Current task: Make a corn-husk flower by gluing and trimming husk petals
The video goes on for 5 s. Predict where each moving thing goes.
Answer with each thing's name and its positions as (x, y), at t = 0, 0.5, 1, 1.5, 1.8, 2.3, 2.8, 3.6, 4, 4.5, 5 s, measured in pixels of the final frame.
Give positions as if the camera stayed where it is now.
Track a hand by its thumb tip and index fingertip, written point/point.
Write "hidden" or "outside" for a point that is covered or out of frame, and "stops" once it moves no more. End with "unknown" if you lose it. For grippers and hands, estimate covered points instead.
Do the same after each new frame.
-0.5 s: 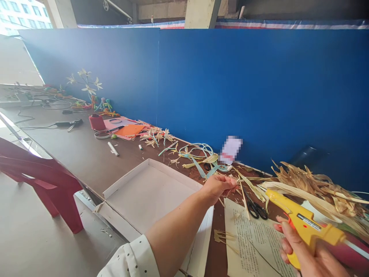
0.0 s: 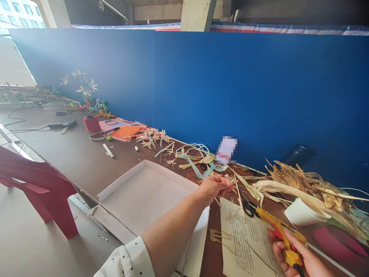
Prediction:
yellow hot glue gun: (284, 235) (286, 246) (281, 238) stops
right hand: (279, 232)/(275, 229) (263, 208)/(260, 205) (238, 179)/(236, 181) (239, 179)/(238, 182) (239, 178)/(238, 182) (239, 179)/(238, 181) (240, 180)/(238, 182) (241, 181)/(241, 179) (239, 183)/(245, 176) stops

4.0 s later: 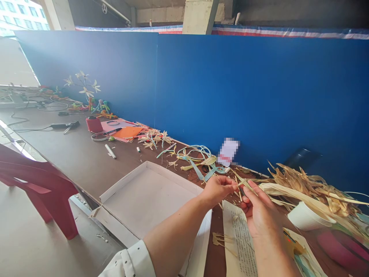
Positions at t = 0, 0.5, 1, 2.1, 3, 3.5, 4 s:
corn-husk flower with thin strips: (241, 182) (240, 183) (240, 183) (238, 179) (235, 176) stops
left hand: (242, 186)/(238, 188) (240, 187)/(237, 188) (241, 187)/(237, 187) (238, 181)/(236, 183) (234, 179)/(233, 180) stops
right hand: (242, 186)/(248, 179) (241, 186)/(248, 180) (240, 187)/(247, 180) (255, 191)/(263, 185) (239, 213)/(243, 223) (241, 211)/(242, 219) (241, 203)/(242, 207)

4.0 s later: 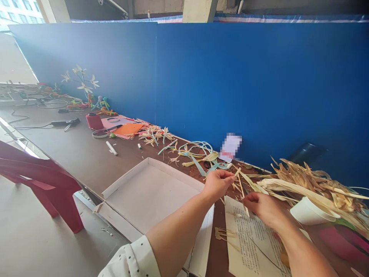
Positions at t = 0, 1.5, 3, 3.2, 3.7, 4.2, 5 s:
left hand: (237, 177)/(236, 178) (242, 177)/(237, 181) (242, 175)/(238, 177) (242, 175)/(238, 178) (241, 178)/(237, 179) (243, 179)/(237, 180) (244, 181)/(237, 182)
right hand: (243, 199)/(245, 203) (245, 180)/(246, 176) (243, 173)/(245, 178) (245, 173)/(247, 178) (249, 173)/(249, 177) (249, 175)/(248, 179) (247, 176)/(248, 179)

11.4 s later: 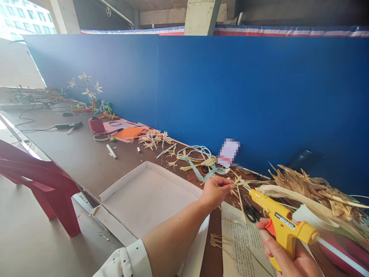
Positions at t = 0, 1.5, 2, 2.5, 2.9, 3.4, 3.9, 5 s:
yellow hot glue gun: (282, 220) (272, 216) (271, 216) stops
right hand: (263, 230)/(261, 223) (255, 224)/(257, 219) (254, 223)/(255, 222) (252, 225)/(253, 224) (252, 226)/(255, 227) (253, 226)/(256, 231) stops

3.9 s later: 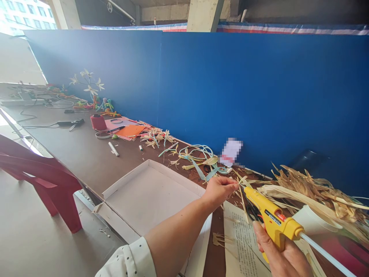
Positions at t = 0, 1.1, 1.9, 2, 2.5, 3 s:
yellow hot glue gun: (273, 216) (273, 216) (275, 217) (275, 217) (277, 217) (284, 222)
right hand: (255, 225)/(261, 231) (256, 224)/(261, 230) (256, 225)/(259, 223) (256, 225)/(259, 222) (259, 227)/(260, 229) (264, 227)/(259, 223)

